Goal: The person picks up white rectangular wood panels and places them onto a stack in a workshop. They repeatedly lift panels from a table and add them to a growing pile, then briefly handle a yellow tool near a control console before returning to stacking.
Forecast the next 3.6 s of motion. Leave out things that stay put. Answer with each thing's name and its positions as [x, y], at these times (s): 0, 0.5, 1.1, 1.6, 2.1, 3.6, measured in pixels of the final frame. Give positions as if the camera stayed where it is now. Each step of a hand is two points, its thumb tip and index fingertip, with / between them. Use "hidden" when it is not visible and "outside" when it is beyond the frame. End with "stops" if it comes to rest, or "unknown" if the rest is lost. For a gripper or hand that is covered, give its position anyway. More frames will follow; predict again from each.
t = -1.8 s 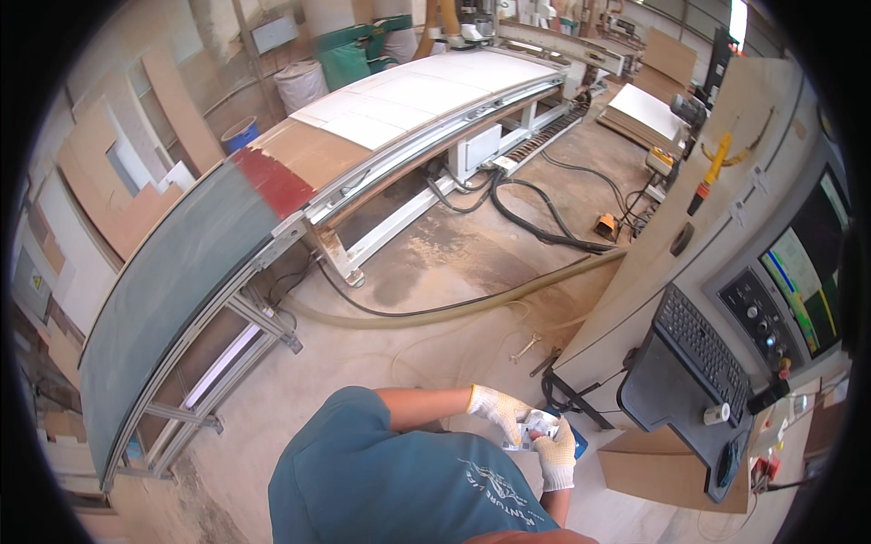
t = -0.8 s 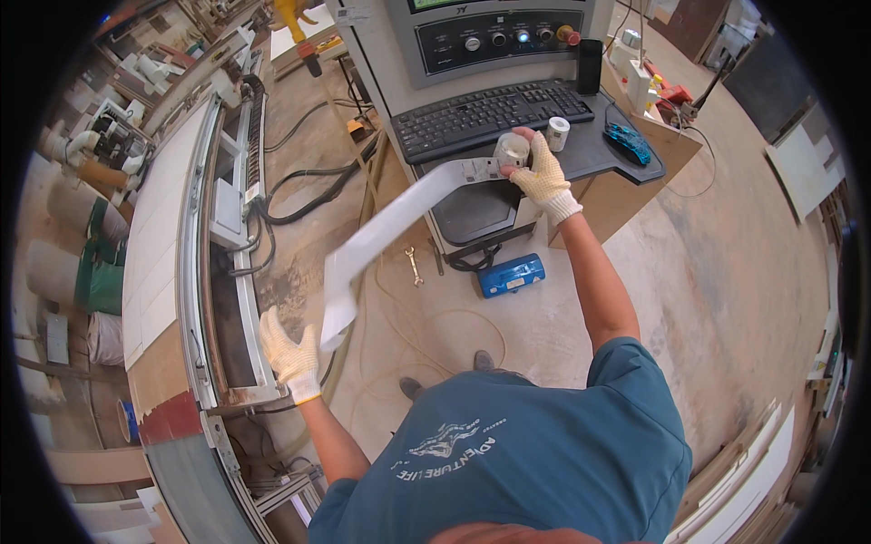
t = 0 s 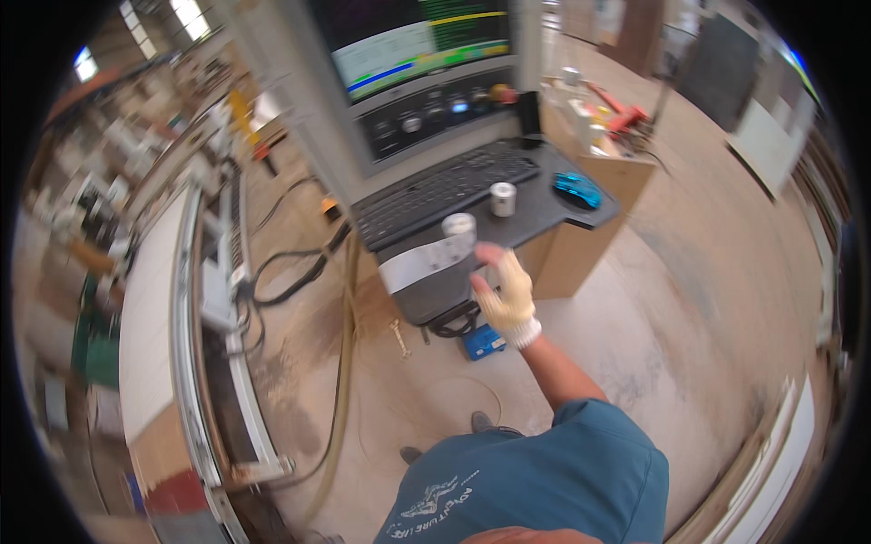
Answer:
yellow air blow gun with hose: [245, 120] [245, 120] [245, 120] [245, 120] [251, 117] [309, 35]
left hand: [407, 491]/[406, 497] [402, 487]/[400, 486] [414, 541]/[419, 543] [386, 508]/[390, 509] [309, 383]/[313, 379] [261, 68]/[278, 65]
right hand: [471, 280]/[476, 255] [450, 451]/[440, 445] [400, 486]/[385, 480] [380, 424]/[377, 414] [270, 161]/[283, 153] [278, 106]/[281, 100]

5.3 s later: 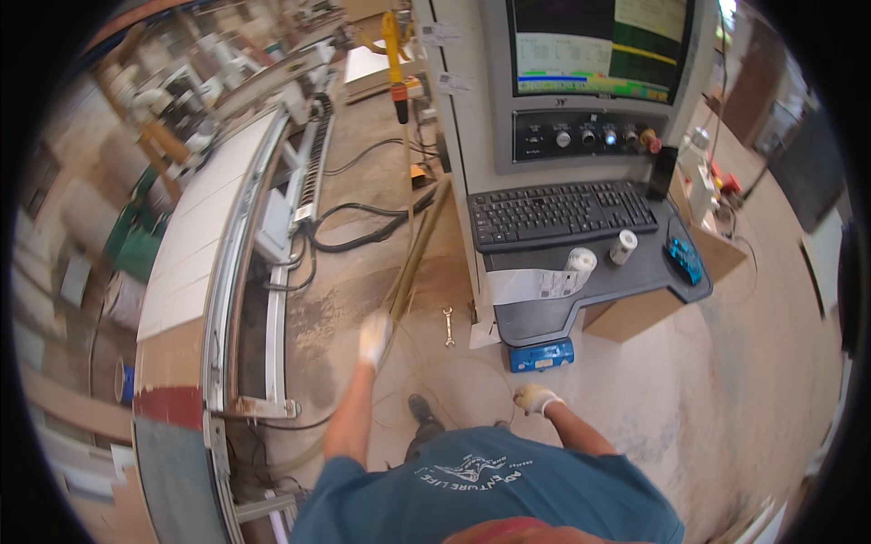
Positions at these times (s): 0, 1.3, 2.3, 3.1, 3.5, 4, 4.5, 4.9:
yellow air blow gun with hose: [392, 50] [374, 448] [418, 329] [343, 292] [321, 281] [317, 274] [332, 283] [281, 351]
left hand: [383, 329]/[383, 321] [258, 451]/[267, 448] [367, 524]/[372, 529] [287, 467]/[292, 474] [286, 479]/[291, 485] [279, 468]/[285, 475] [286, 462]/[292, 469] [290, 447]/[296, 457]
right hand: [517, 401]/[516, 402] [380, 456]/[377, 443] [417, 341]/[425, 339] [342, 298]/[349, 297] [321, 286]/[327, 284] [317, 280]/[323, 277] [330, 291]/[337, 288] [283, 358]/[285, 354]

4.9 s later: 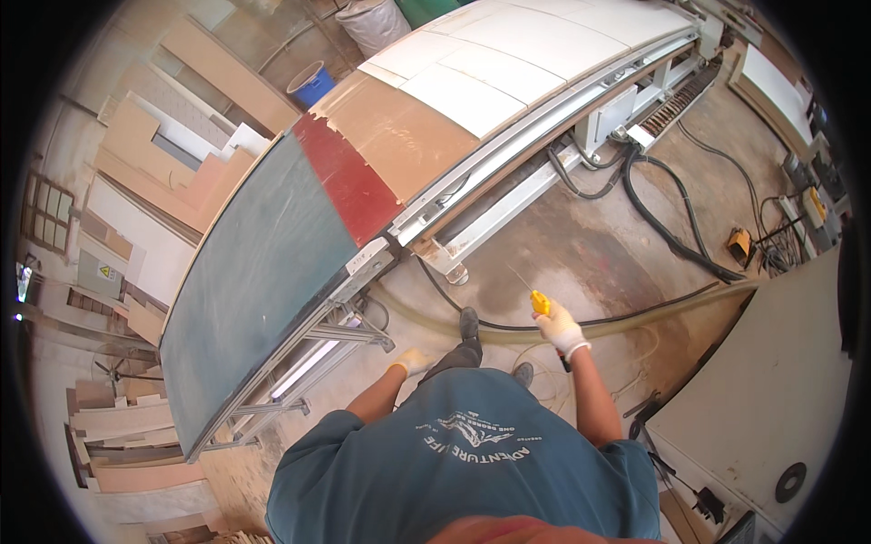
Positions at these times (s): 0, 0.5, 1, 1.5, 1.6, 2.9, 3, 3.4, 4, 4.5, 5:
yellow air blow gun with hose: [540, 303] [529, 300] [500, 301] [491, 317] [496, 314] [399, 110] [404, 105] [492, 65] [600, 94] [557, 171] [550, 140]
left hand: [434, 359]/[427, 365] [442, 352]/[437, 352] [440, 354]/[434, 358] [404, 270]/[416, 271] [402, 260]/[414, 263] [411, 193]/[402, 188] [410, 193]/[401, 189] [400, 189]/[395, 195] [431, 174]/[423, 180] [424, 181]/[429, 186] [458, 267]/[464, 273]
right hand: [536, 316]/[539, 308] [522, 315]/[533, 302] [497, 315]/[506, 299] [491, 330]/[497, 312] [495, 327]/[500, 308] [405, 113]/[407, 108] [410, 108]/[413, 102] [493, 73]/[500, 69] [596, 99]/[602, 99] [564, 179]/[558, 176] [554, 149]/[550, 149]

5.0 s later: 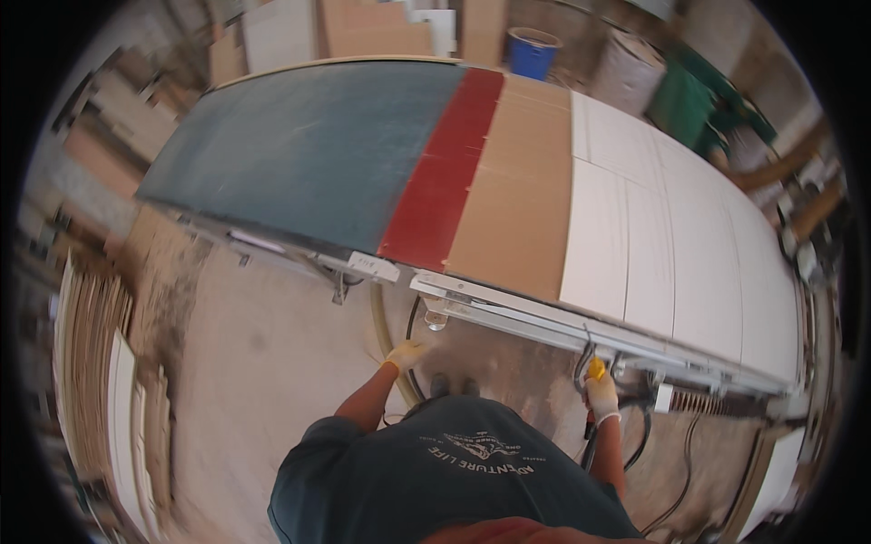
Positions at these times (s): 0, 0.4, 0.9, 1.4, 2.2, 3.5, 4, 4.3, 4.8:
yellow air blow gun with hose: [596, 369] [518, 329] [462, 251] [393, 200] [262, 171] [187, 214] [182, 246] [176, 260] [162, 267]
left hand: [426, 349]/[426, 355] [347, 407]/[349, 415] [320, 384]/[324, 389] [254, 405]/[255, 409] [201, 344]/[201, 345] [178, 160]/[189, 158] [163, 179]/[175, 173] [158, 200]/[165, 190] [140, 213]/[142, 208]
right hand: [589, 378]/[587, 372] [519, 342]/[514, 338] [458, 268]/[458, 264] [386, 207]/[387, 207] [261, 178]/[260, 178] [184, 220]/[188, 213] [180, 248]/[184, 241] [173, 262]/[177, 255] [161, 270]/[164, 263]

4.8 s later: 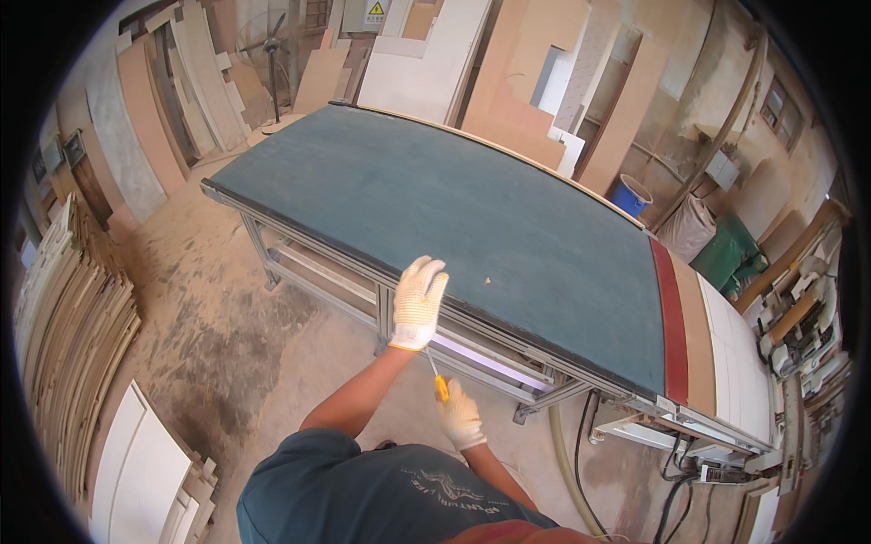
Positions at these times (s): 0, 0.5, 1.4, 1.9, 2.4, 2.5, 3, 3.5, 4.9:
yellow air blow gun with hose: [441, 388] [463, 431] [539, 522] outside outside outside outside hidden outside
left hand: [440, 277]/[439, 266] [425, 268]/[434, 275] outside outside unknown
right hand: [439, 393]/[447, 382] [445, 432]/[456, 425] [533, 537]/[537, 518] outside outside outside unknown

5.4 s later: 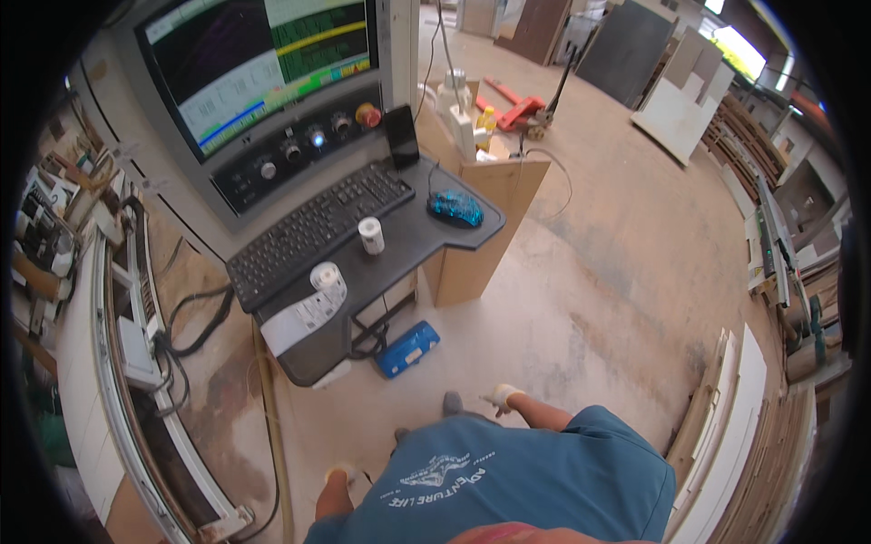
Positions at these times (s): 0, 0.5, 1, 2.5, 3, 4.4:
yellow air blow gun with hose: [348, 473] [413, 416] [360, 445] [113, 183] stops
left hand: [354, 469]/[350, 471] [421, 422]/[412, 429] [371, 455]/[367, 460] [94, 159]/[87, 171] [475, 358]/[450, 343] [384, 354]/[369, 362]
right hand: [479, 397]/[490, 401] [488, 379]/[493, 392] [496, 379]/[496, 378] [464, 346]/[454, 355] [446, 282]/[446, 252] [405, 150]/[419, 111]

